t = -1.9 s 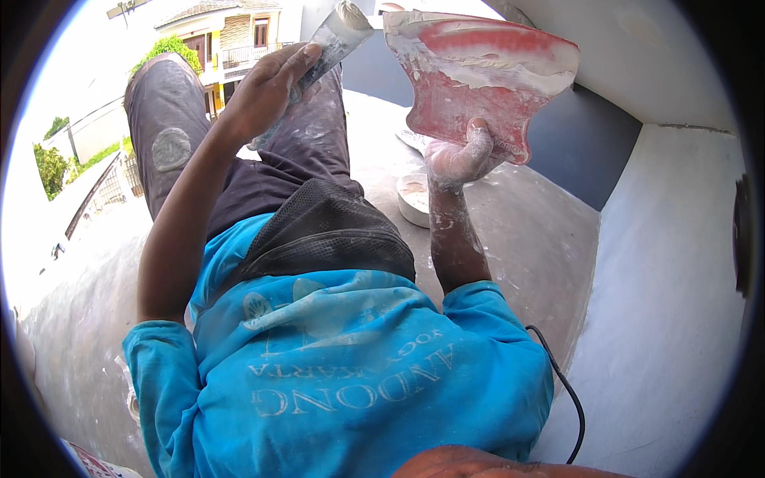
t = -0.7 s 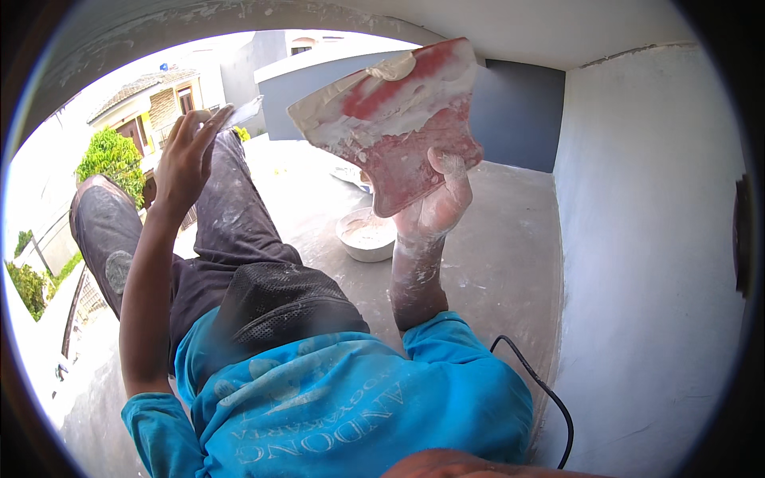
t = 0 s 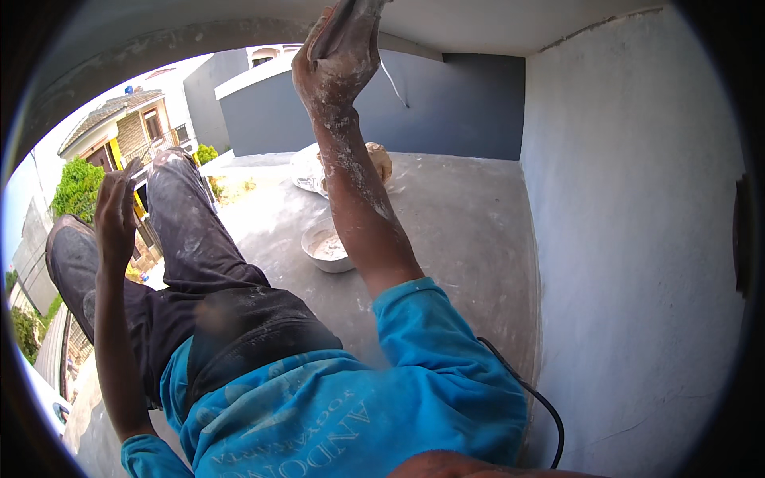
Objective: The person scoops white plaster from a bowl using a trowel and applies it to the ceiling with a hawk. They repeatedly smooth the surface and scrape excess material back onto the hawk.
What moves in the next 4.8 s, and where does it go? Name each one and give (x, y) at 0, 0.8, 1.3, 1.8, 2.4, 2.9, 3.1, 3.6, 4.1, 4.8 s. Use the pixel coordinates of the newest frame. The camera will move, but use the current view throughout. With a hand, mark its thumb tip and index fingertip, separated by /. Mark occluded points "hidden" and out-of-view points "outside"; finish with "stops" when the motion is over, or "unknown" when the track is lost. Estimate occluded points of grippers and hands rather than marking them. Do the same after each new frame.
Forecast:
red plastic plaster spreader: (341, 18) (365, 35) (338, 27) (392, 25) (495, 18) (469, 39) (469, 23) (374, 40) (349, 36) (336, 33)
metal putty knife: (129, 173) (119, 182) (109, 188) (107, 192) (107, 202) (109, 203) (110, 199) (105, 205) stops
left hand: (127, 188)/(130, 166) (114, 199)/(114, 186) (107, 205)/(107, 198) (105, 208)/(105, 203) (105, 215)/(105, 207) (109, 217)/(108, 211) stops
right hand: (345, 10)/outside (353, 44)/(384, 2) (335, 17)/outside (376, 10)/outside (516, 1)/outside (467, 49)/(495, 33) (441, 28)/(470, 15) (341, 50)/(370, 14) (349, 46)/(380, 16) (330, 37)/outside

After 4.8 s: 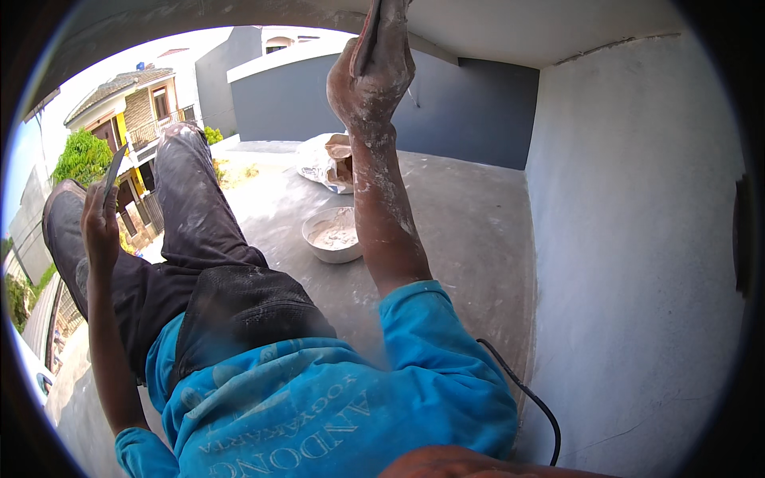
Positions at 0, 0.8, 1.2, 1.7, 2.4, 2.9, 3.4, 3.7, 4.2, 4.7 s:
red plastic plaster spreader: (371, 24) (518, 38) (442, 16) (445, 23) (493, 23) (401, 42) (339, 114) (268, 149) (329, 121) (276, 136)
metal putty knife: (111, 174) (105, 177) (109, 175) (102, 179) (108, 180) (138, 178) (217, 133) (200, 150) (192, 147) (192, 148)
left hand: (109, 192)/(109, 185) (107, 194)/(103, 187) (111, 190)/(110, 185) (106, 192)/(104, 188) (108, 192)/(113, 194) (133, 188)/(145, 187) (199, 132)/(214, 137) (177, 150)/(200, 146) (176, 150)/(194, 155) (176, 151)/(199, 147)
right hand: (363, 27)/outside (481, 41)/(516, 29) (429, 8)/outside (415, 12)/outside (475, 34)/(495, 19) (378, 71)/(403, 35) (329, 181)/(354, 117) (289, 176)/(267, 139) (329, 177)/(360, 124) (294, 190)/(307, 137)

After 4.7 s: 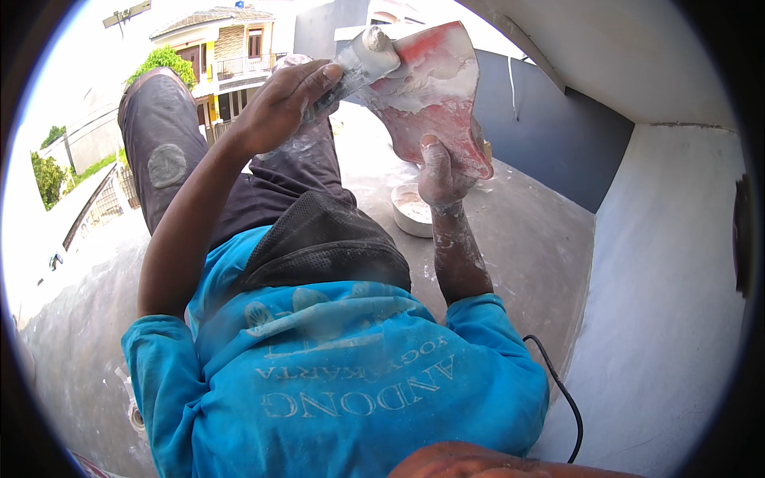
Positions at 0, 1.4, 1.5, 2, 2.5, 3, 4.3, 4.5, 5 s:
red plastic plaster spreader: (433, 93) (387, 89) (396, 89) (364, 101) (344, 95) (427, 85) (543, 76) (554, 77) (545, 58)
metal putty knife: (347, 72) (313, 77) (314, 72) (279, 76) (277, 86) (285, 108) (233, 112) stops
left hand: (338, 66)/(347, 75) (288, 84)/(310, 62) (285, 83)/(308, 60) (270, 65)/(299, 80) (275, 92)/(296, 89) (276, 93)/(270, 121) (229, 102)/(235, 113) (222, 107)/(234, 87) (232, 89)/(239, 111)
right hand: (433, 146)/(460, 106) (413, 120)/(394, 96) (419, 120)/(400, 96) (397, 121)/(373, 110) (384, 114)/(355, 89) (460, 118)/(443, 92) (554, 47)/(558, 38) (546, 68)/(553, 65) (514, 31)/(515, 33)

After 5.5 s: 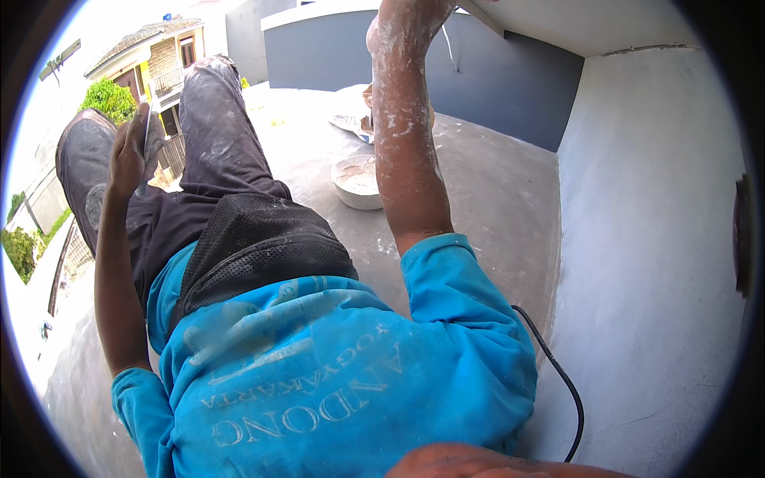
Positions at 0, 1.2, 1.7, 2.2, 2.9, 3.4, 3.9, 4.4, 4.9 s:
red plastic plaster spreader: hidden (446, 4) (445, 18) (450, 11) (469, 7) (458, 3) (496, 12) (478, 6) (481, 10)
metal putty knife: (151, 137) (151, 135) (160, 122) (157, 126) stops
left hand: (143, 119)/(155, 118) (143, 112)/(150, 134) (146, 107)/(157, 129) (150, 109)/(156, 133) (149, 110)/(166, 126) (149, 110)/(168, 120) (150, 114)/(165, 130) (148, 113)/(167, 120) (147, 114)/(160, 138)
right hand: outside outside (465, 28)/(450, 4) outside outside outside (503, 9)/outside outside outside

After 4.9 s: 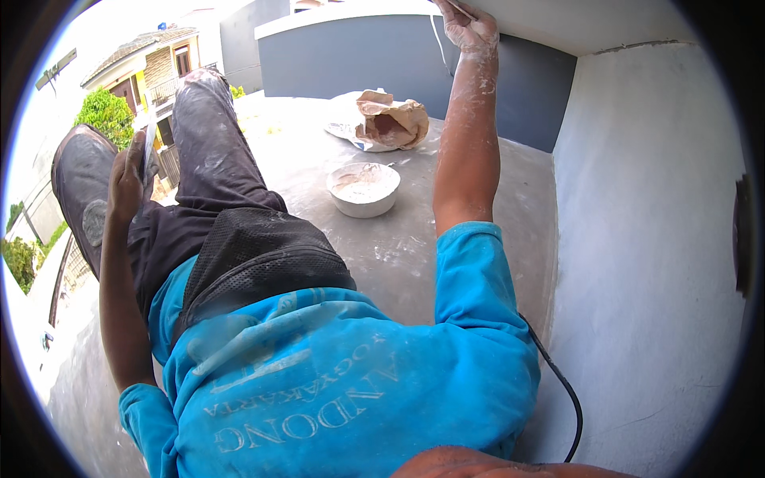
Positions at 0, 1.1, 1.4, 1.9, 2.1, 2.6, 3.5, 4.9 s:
red plastic plaster spreader: (459, 7) (467, 10) (473, 4) (455, 10) (448, 10) (442, 8) hidden outside
metal putty knife: (147, 149) (143, 152) (145, 148) (141, 155) (140, 153) (141, 151) (149, 145) (130, 150)
left hand: (134, 136)/(149, 159) (130, 146)/(144, 143) (133, 138)/(152, 154) (124, 139)/(142, 152) (126, 140)/(144, 147) (131, 139)/(145, 156) (132, 139)/(151, 146) (118, 152)/(127, 139)
right hand: outside outside outside outside (463, 16)/outside (445, 0)/outside outside outside

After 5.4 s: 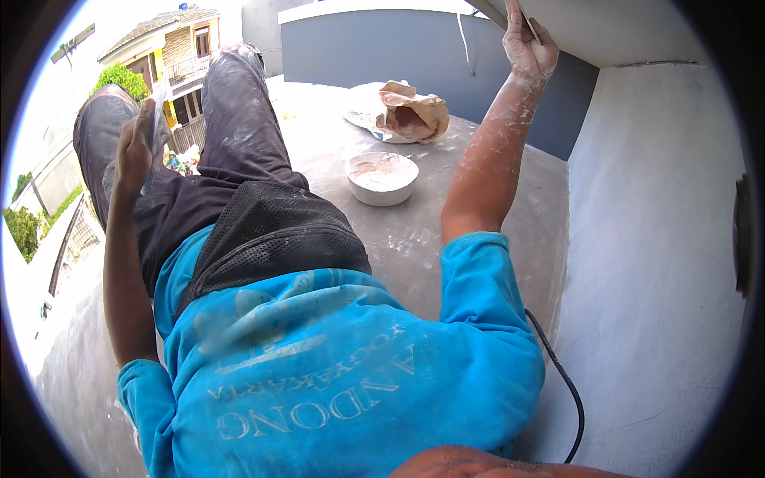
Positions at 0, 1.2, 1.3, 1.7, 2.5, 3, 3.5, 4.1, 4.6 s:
red plastic plaster spreader: (526, 19) (210, 43) (198, 35) (278, 8) (244, 31) (275, 49) (360, 38) (432, 106) (397, 124)
metal putty knife: (158, 119) (76, 204) (90, 228) (128, 234) (155, 252) (167, 250) (151, 256) (90, 230) (87, 212)
left hand: (143, 110)/(159, 114) (67, 184)/(77, 184) (84, 206)/(90, 206) (119, 220)/(124, 219) (150, 240)/(153, 238) (159, 236)/(166, 237) (138, 236)/(143, 238) (91, 209)/(96, 213) (93, 186)/(96, 190)
right hand: (533, 21)/outside (230, 68)/(209, 37) (219, 57)/(200, 26) (275, 22)/(278, 17) (269, 15)/(262, 23) (296, 33)/(296, 37) (391, 46)/(378, 43) (431, 108)/(423, 111) (387, 119)/(390, 131)

